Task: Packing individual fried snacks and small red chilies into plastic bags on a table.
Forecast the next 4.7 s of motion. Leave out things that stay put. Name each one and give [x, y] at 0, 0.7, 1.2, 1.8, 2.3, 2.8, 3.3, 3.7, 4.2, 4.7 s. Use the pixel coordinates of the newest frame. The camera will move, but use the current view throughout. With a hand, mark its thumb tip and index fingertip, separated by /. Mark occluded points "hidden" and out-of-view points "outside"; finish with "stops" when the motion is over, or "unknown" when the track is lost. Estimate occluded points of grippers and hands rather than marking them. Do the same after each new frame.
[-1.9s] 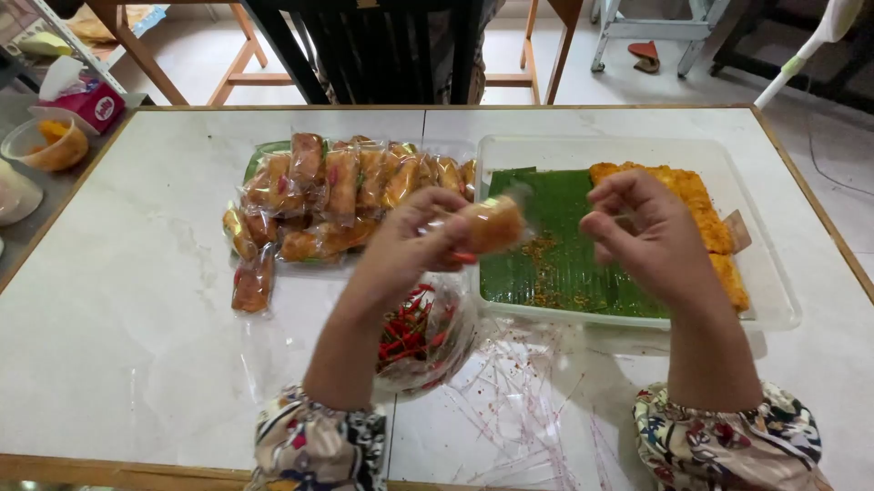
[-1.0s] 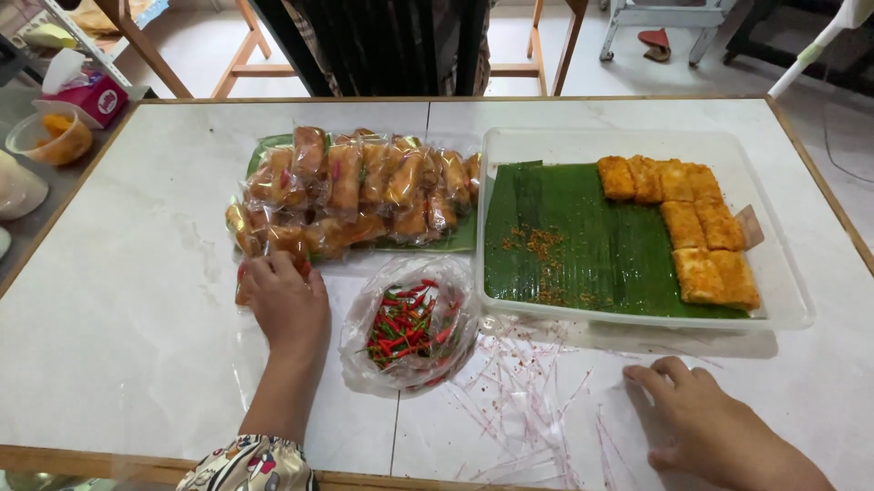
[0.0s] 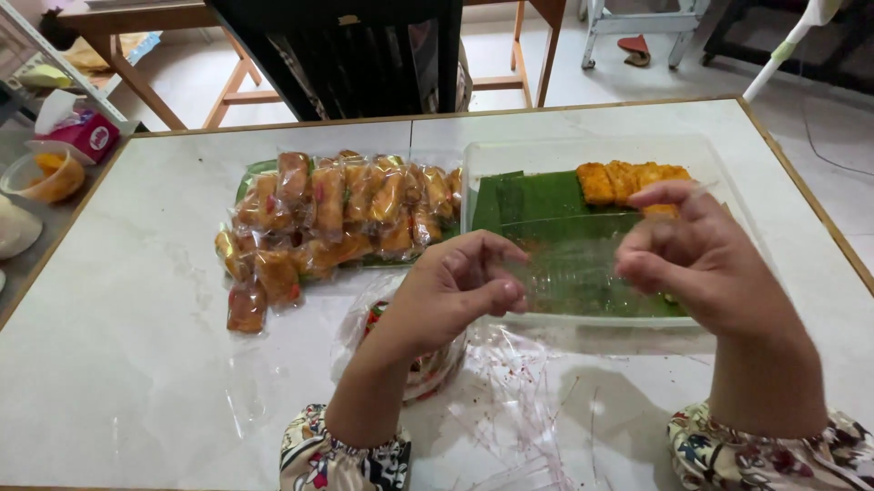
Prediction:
clear plastic bag: [574, 263] [387, 190] [310, 154] [306, 147] [417, 170] [415, 169] [455, 178] [472, 191] [498, 190] [477, 183]
breaded fried snack: [594, 184] [594, 184] [594, 184] [594, 184] [570, 187] [556, 240] [483, 258] [512, 217] [540, 202] [541, 175]
left hand: [519, 292]/[527, 266] [396, 218]/[387, 218] [322, 197]/[305, 206] [322, 195]/[315, 203] [416, 197]/[403, 201] [410, 188]/[404, 198] [448, 193]/[441, 206] [490, 209]/[491, 227] [519, 247]/[500, 184] [499, 224]/[505, 188]
right hand: [627, 266]/[628, 209] [617, 440]/[572, 379] [573, 423]/[554, 386] [608, 176]/[623, 185] [564, 195]/[586, 185] [578, 253]/[581, 233] [520, 267]/[515, 232] [534, 225]/[542, 201] [543, 211]/[552, 191] [541, 215]/[572, 177]

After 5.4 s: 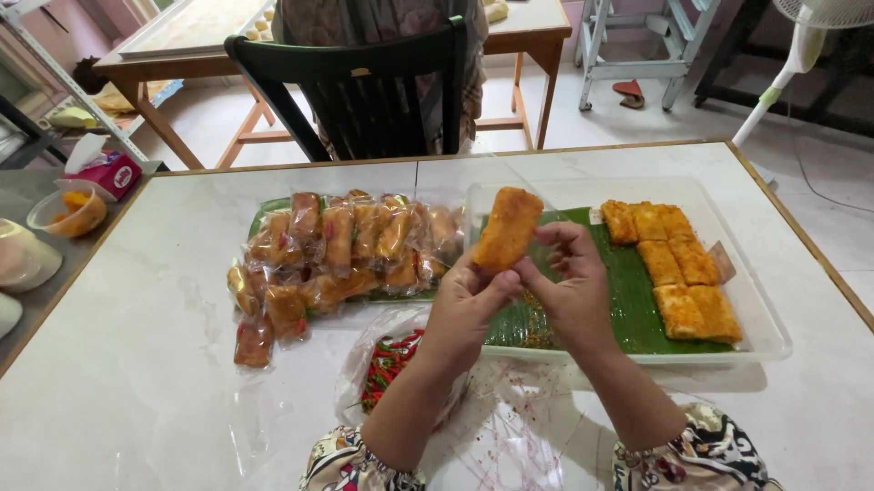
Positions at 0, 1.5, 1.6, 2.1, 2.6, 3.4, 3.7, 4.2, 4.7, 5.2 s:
clear plastic bag: [498, 235] [395, 179] [355, 172] [374, 189] [395, 192] [470, 235] [464, 224] [443, 208] [475, 288] [485, 294]
breaded fried snack: [507, 230] [375, 224] [325, 224] [344, 230] [362, 233] [448, 250] [433, 249] [423, 243] [469, 315] [473, 336]
small red chili: hidden hidden hidden hidden [411, 349] [462, 218] [457, 230] hidden hidden hidden
left hand: [517, 273]/[520, 260] [380, 233]/[376, 197] [334, 228]/[335, 203] [351, 228]/[348, 208] [369, 234]/[368, 212] [462, 263]/[451, 220] [437, 252]/[434, 215] [397, 235]/[414, 213] [450, 265]/[438, 263] [444, 263]/[441, 259]
right hand: [514, 261]/[541, 234] [542, 175]/[543, 163] [449, 314]/[436, 310] [420, 362]/[426, 354] [417, 357]/[421, 348] [476, 224]/[476, 224] [484, 195]/[485, 200] [481, 203]/[484, 205] [508, 260]/[505, 267] [546, 303]/[549, 322]

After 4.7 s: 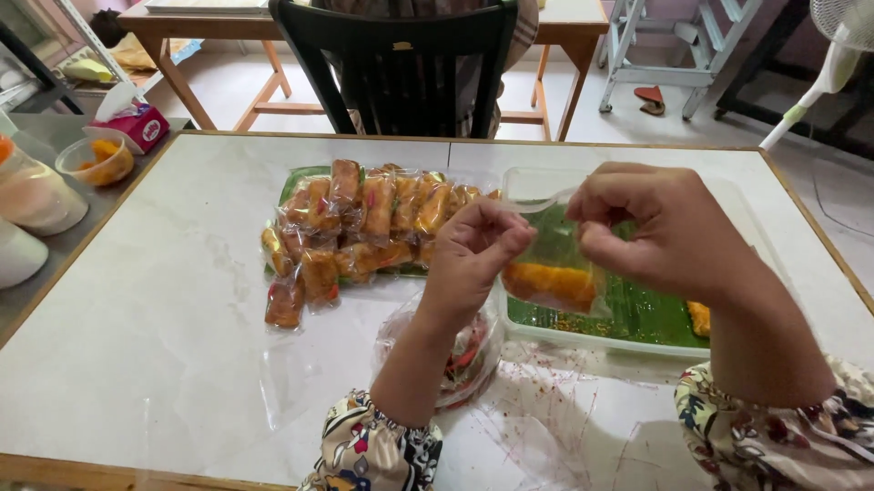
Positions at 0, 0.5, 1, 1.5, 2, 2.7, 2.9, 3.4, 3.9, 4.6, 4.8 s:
clear plastic bag: [553, 259] [564, 266] [578, 305] [584, 303] [583, 294] [536, 249] [527, 245] [583, 249] [583, 256] [573, 256] [582, 258]
breaded fried snack: [549, 284] [550, 305] [551, 330] [555, 338] [565, 325] [511, 274] [515, 269] [581, 263] [566, 264] [570, 264] [578, 263]
left hand: [529, 235]/[517, 232] [521, 233]/[519, 229] [584, 271]/[584, 267] [582, 273]/[585, 265] [583, 266]/[584, 265] [478, 211]/[478, 213] [459, 209]/[459, 211] [549, 245]/[568, 222] [534, 239]/[550, 233] [537, 248]/[525, 247] [549, 255]/[554, 218]
right hand: [591, 234]/[586, 241] [627, 278]/[629, 296] [586, 271]/[586, 267] [669, 234]/[675, 226] [624, 241]/[607, 247] [534, 291]/[529, 220] [553, 241]/[531, 241] [639, 205]/[600, 196] [610, 238]/[587, 224] [618, 259]/[608, 254] [628, 240]/[614, 243]

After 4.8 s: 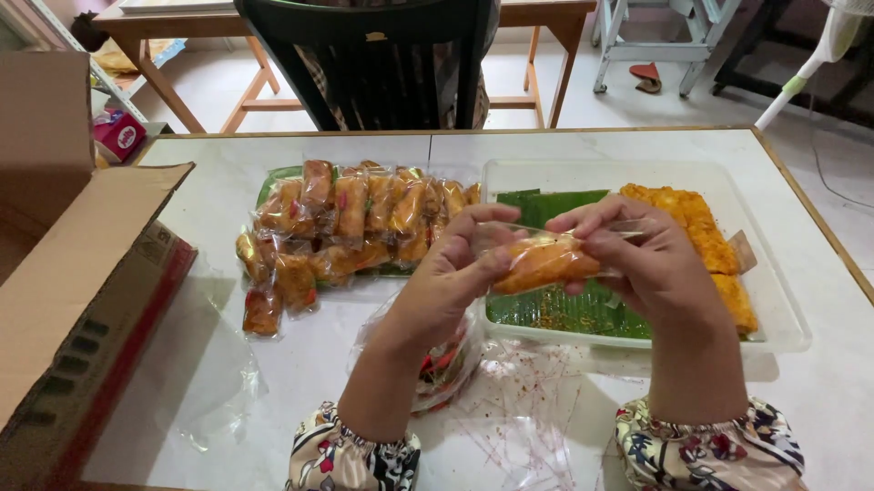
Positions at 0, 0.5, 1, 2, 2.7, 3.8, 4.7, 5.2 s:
clear plastic bag: [544, 259] [533, 235] [523, 255] [410, 181] [320, 183] [321, 198] stops
breaded fried snack: [544, 263] [533, 239] [523, 256] [410, 182] [320, 186] [320, 200] stops
clear plastic bag: hidden hidden hidden hidden hidden [558, 288] [542, 232] [567, 288]
left hand: [510, 257]/[515, 217] [508, 287]/[459, 160] [496, 234]/[493, 218] [388, 203]/[381, 177] [338, 199]/[311, 174] [538, 316]/[554, 305] [504, 261]/[491, 255] [516, 303]/[528, 269]
right hand: [591, 238]/[578, 241] [580, 214]/[580, 219] [559, 235]/[539, 222] [692, 252]/[666, 209] [586, 450]/[575, 426] [598, 291]/[579, 278] [614, 318]/[625, 200] [582, 260]/[560, 184]

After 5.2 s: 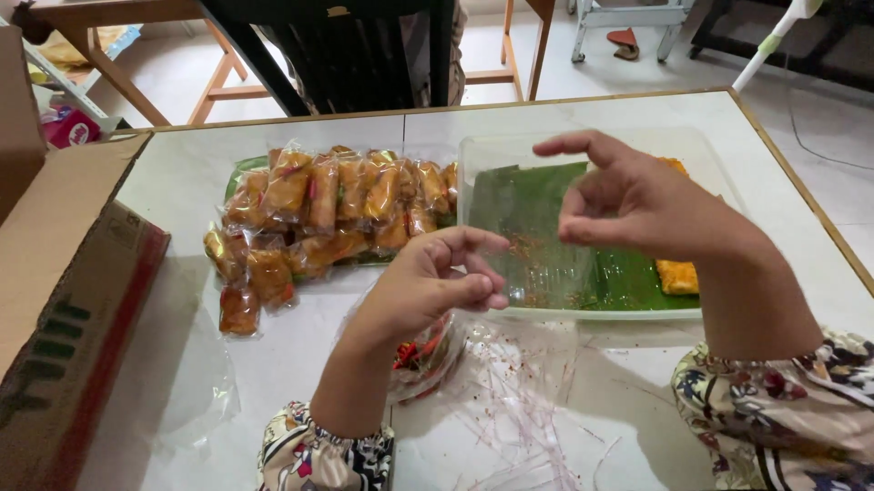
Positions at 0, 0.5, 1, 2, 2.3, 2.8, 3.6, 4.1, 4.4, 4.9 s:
clear plastic bag: [546, 266] [476, 216] [476, 211] [458, 193] [478, 204] [495, 212] [481, 215] [511, 204] [483, 191] [515, 187]
breaded fried snack: [614, 175] [616, 174] [608, 177] [595, 206] [513, 253] [521, 233] [526, 220] [522, 220] [512, 221] [529, 209]
left hand: [494, 285]/[506, 249] [469, 232]/[472, 223] [453, 223]/[461, 220] [442, 212]/[447, 210] [459, 214]/[468, 214] [517, 270]/[495, 202] [482, 261]/[491, 195] [499, 233]/[509, 198] [503, 239]/[509, 203] [512, 258]/[509, 201]
right hand: [560, 237]/[533, 158] [616, 179]/[638, 180] [598, 191]/[626, 173] [606, 219]/[610, 194] [533, 263]/[546, 231] [533, 244]/[553, 221] [543, 239]/[573, 224] [536, 237]/[559, 231] [519, 259]/[540, 237] [533, 244]/[574, 208]

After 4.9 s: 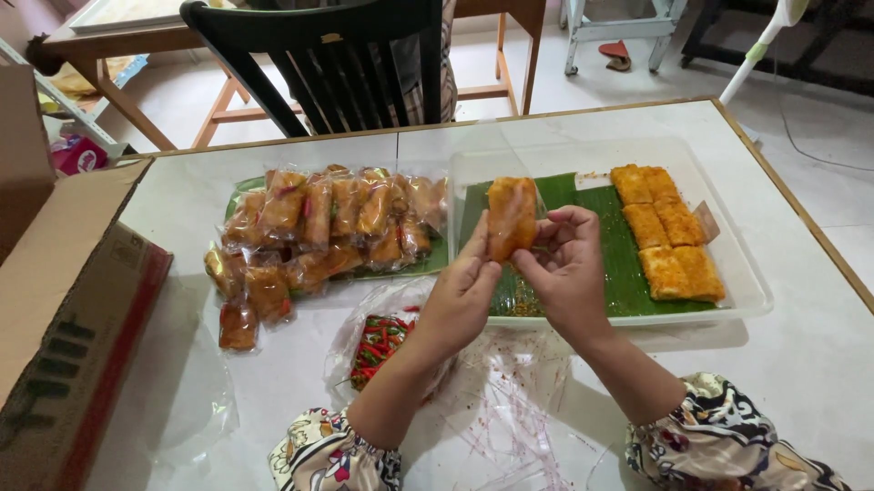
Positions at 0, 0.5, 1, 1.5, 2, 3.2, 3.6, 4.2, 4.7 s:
clear plastic bag: [494, 198] [506, 204] [510, 215] [496, 226] [500, 229] [514, 244] [524, 242] [527, 270] [310, 141]
breaded fried snack: [509, 218] [515, 213] [510, 218] [488, 220] [508, 232] [513, 237] [519, 231] [503, 267] [292, 191]
left hand: [493, 265]/[489, 212] [491, 244]/[493, 213] [482, 242]/[466, 197] [481, 251]/[474, 212] [514, 281]/[462, 208] [518, 277]/[486, 209] [497, 252]/[489, 229] [507, 273]/[509, 249] [282, 195]/[298, 182]
right hand: [514, 252]/[550, 217] [515, 250]/[558, 218] [509, 253]/[560, 215] [515, 253]/[544, 228] [524, 251]/[538, 216] [501, 261]/[526, 229] [535, 244]/[542, 205] [527, 246]/[544, 228] [414, 338]/[411, 336]

